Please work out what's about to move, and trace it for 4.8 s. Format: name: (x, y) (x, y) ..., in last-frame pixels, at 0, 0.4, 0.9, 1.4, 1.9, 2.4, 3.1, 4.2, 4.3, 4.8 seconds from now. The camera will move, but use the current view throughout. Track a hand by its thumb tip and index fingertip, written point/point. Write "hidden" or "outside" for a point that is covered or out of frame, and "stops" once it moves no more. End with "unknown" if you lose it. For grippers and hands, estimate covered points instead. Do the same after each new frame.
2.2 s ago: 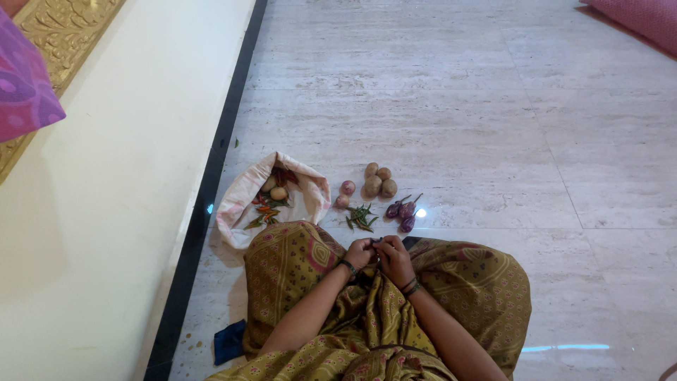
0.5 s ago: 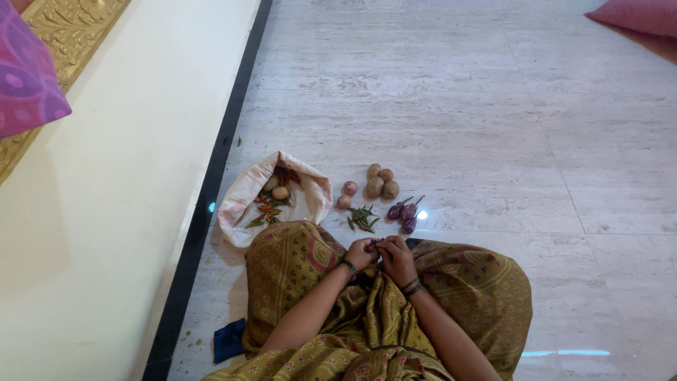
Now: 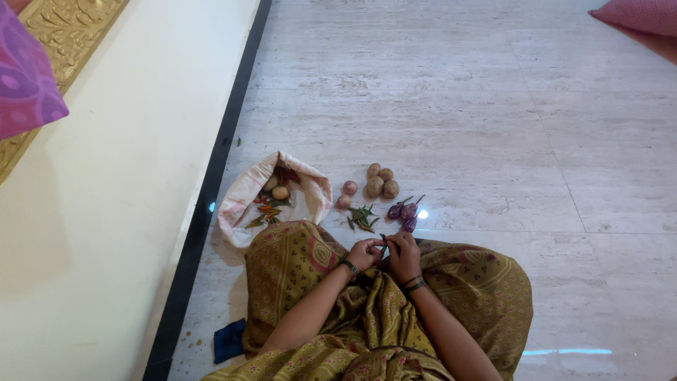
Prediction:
left hand: (384, 254)/(388, 242) (383, 251)/(387, 240) (382, 246)/(385, 246) stops

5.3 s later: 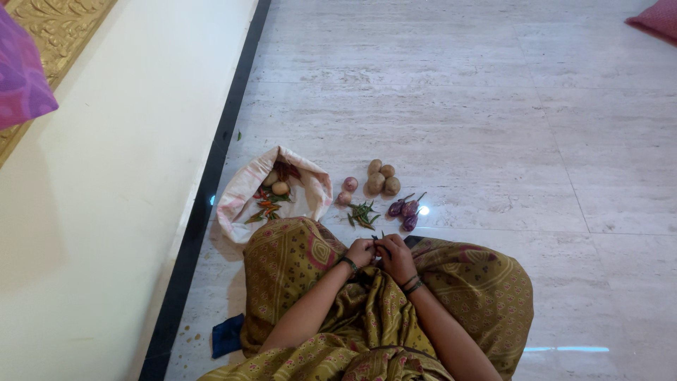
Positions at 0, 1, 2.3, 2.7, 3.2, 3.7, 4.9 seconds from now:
dark blue cloth: (381, 247) (387, 242) (381, 247) (386, 255) (385, 254) (388, 250) (398, 239)
left hand: (381, 243)/(386, 248) (379, 246)/(385, 244) (381, 250)/(384, 242) (385, 249)/(384, 247) (382, 247)/(376, 248) (379, 237)/(377, 245) (328, 179)/(330, 179)
right hand: (381, 246)/(380, 240) (387, 242)/(385, 237) (385, 243)/(382, 240) (385, 242)/(383, 242) (383, 244)/(383, 241) (387, 241)/(386, 237) (397, 245)/(400, 232)

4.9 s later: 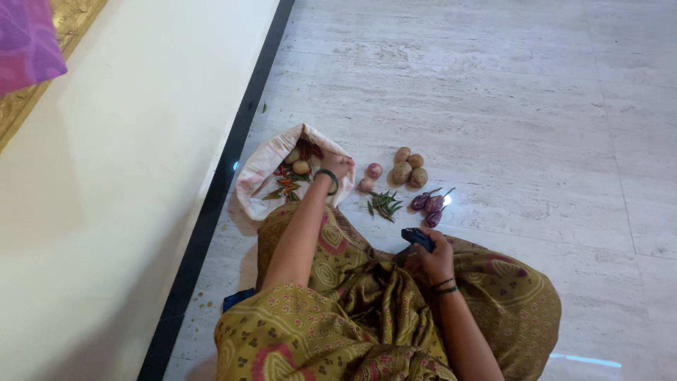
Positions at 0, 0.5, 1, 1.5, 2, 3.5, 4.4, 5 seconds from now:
dark blue cloth: (418, 238) (414, 240) (409, 241) (406, 244) (410, 225) (414, 233) (425, 229) (411, 239)
green chili: hidden hidden hidden hidden (387, 177) (400, 224) (407, 229) (405, 221)
left hand: (352, 164)/(354, 164) (314, 171)/(309, 164) (323, 171)/(319, 161) (325, 167)/(321, 153) (379, 172)/(377, 170) (401, 234)/(408, 221) (403, 237)/(408, 224) (401, 234)/(407, 218)
right hand: (416, 244)/(421, 230) (418, 238)/(415, 232) (413, 239)/(411, 232) (411, 241)/(407, 235) (416, 223)/(414, 217) (410, 227)/(414, 223) (419, 223)/(423, 219) (403, 233)/(404, 226)

